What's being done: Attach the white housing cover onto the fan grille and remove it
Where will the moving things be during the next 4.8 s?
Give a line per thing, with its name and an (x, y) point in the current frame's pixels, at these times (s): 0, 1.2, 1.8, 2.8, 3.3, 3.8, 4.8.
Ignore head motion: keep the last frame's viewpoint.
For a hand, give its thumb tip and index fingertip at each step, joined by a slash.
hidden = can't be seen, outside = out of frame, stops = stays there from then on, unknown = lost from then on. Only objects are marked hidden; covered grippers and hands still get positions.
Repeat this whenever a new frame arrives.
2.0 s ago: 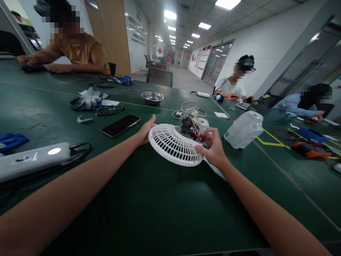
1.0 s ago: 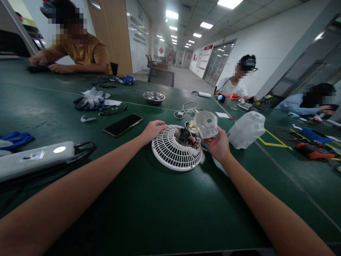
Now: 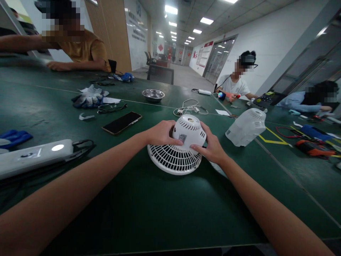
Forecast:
white fan grille with motor: (175, 154) (180, 152) (180, 153) (180, 144) (191, 129) (189, 133) (180, 128)
white vented housing cover: (189, 132) (188, 134) (188, 134) (193, 127) (201, 126) (217, 124) (219, 132)
left hand: (181, 144)/(183, 130) (185, 149)/(190, 116) (185, 150)/(190, 117) (172, 122)/(172, 118) (170, 117)/(171, 121) (175, 125)/(172, 126) (168, 125)/(166, 123)
right hand: (190, 146)/(196, 120) (192, 148)/(195, 121) (196, 149)/(195, 123) (195, 143)/(204, 118) (208, 129)/(199, 129) (210, 130)/(217, 119) (232, 132)/(249, 131)

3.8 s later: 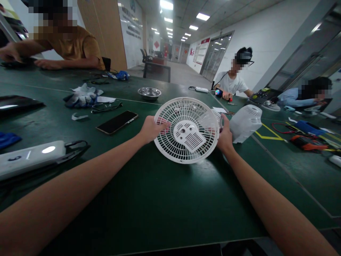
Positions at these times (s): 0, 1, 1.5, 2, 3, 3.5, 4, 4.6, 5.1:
white fan grille with motor: (186, 131) (178, 126) (178, 126) (179, 127) (178, 126) (179, 126) (186, 126) (176, 142) (174, 144)
white vented housing cover: (214, 122) (217, 130) (217, 130) hidden hidden hidden hidden hidden hidden
white vented housing cover: hidden hidden hidden (258, 106) (229, 106) (205, 126) (204, 124) (202, 122) (202, 125)
stack of white housing covers: (245, 124) (244, 121) (245, 107) (245, 115) (242, 122) stops
left hand: (172, 123)/(168, 125) (164, 123)/(163, 122) (165, 123)/(163, 122) (166, 123)/(163, 123) (165, 123)/(163, 123) (165, 122)/(164, 122) (160, 114)/(164, 116) (165, 123)/(167, 126) (166, 125)/(165, 126)
right hand: (207, 128)/(214, 116) (230, 129)/(246, 128) (227, 118)/(245, 116) (234, 122)/(249, 120) (224, 121)/(239, 114) (204, 128)/(211, 122) (203, 128)/(198, 124) (190, 143)/(196, 128) (200, 134)/(208, 118)

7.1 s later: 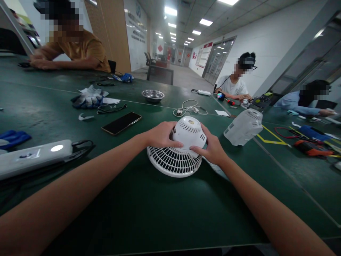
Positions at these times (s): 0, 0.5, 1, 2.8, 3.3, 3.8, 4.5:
white fan grille with motor: (174, 156) (180, 154) (180, 154) (191, 131) (182, 129) stops
white vented housing cover: (189, 134) (190, 134) (190, 134) (219, 126) (220, 131) (220, 131) (223, 133)
stack of white housing covers: (244, 127) (244, 127) (244, 127) (244, 127) (249, 124) (245, 121) (240, 117)
left hand: (183, 147)/(186, 130) (183, 153)/(190, 112) (184, 151)/(190, 115) (175, 125)/(173, 126) (169, 125)/(167, 125) stops
right hand: (189, 148)/(195, 120) (193, 150)/(197, 122) (195, 151)/(193, 125) (214, 130)/(220, 119) (226, 129)/(237, 120) unknown

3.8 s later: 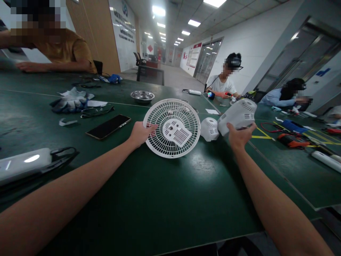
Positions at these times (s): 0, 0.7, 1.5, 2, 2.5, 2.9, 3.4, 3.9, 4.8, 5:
white fan grille with motor: (172, 129) (172, 129) (173, 129) (173, 129) (173, 129) (174, 129) (175, 128) (171, 140) (168, 146) (168, 146)
white vented housing cover: hidden hidden (246, 113) (250, 110) (201, 127) (194, 125) (194, 125) (194, 125) (194, 127) (195, 124)
left hand: (158, 126)/(157, 125) (158, 126)/(157, 126) (158, 126)/(157, 126) (158, 126)/(157, 126) (158, 126)/(157, 126) (159, 129)/(158, 128) (160, 125)/(158, 126) (150, 115)/(159, 125) (159, 128)/(160, 130) (159, 127)/(158, 125)

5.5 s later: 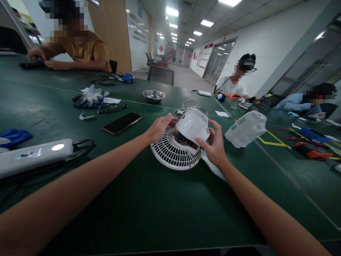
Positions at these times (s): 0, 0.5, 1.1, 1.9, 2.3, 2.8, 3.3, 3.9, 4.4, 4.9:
white fan grille with motor: (176, 149) (175, 155) (175, 157) (181, 156) (181, 155) (182, 154) (180, 144) (185, 137) (187, 133) (185, 134)
white vented housing cover: (193, 126) (190, 134) (190, 135) (190, 137) (189, 136) (191, 136) (192, 131) (205, 124) (200, 136) (222, 126)
left hand: (175, 114)/(181, 123) (183, 145)/(183, 132) (183, 148)/(186, 133) (184, 152)/(193, 120) (181, 151)/(191, 120) (186, 153)/(191, 119) (170, 123)/(169, 123) (165, 116)/(170, 115) (173, 122)/(171, 123) (173, 123)/(169, 124)
right hand: (196, 138)/(207, 121) (192, 148)/(200, 123) (188, 149)/(196, 122) (194, 153)/(196, 124) (193, 154)/(194, 125) (189, 150)/(197, 124) (189, 145)/(200, 120) (200, 136)/(215, 114) (201, 134)/(191, 136) (215, 134)/(227, 121)

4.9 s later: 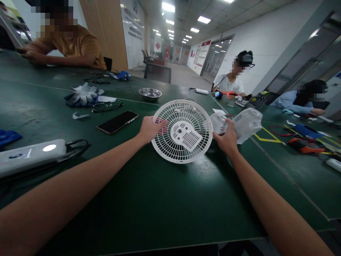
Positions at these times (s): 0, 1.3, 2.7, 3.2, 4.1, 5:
white fan grille with motor: (182, 132) (177, 129) (177, 129) (178, 129) (183, 124) (173, 141)
white vented housing cover: hidden (269, 101) (262, 108) (207, 126) hidden (201, 125)
stack of white housing covers: (246, 125) (251, 109) (240, 125) stops
left hand: (169, 121)/(166, 122) (165, 122)/(162, 122) (165, 122)/(162, 122) (165, 121)/(163, 123) (149, 106)/(156, 118) (165, 124)/(166, 125)
right hand: (212, 131)/(223, 119) (236, 117)/(256, 116) (247, 121)/(270, 114) (200, 132)/(208, 127) (199, 130)/(196, 124) (199, 133)/(209, 118)

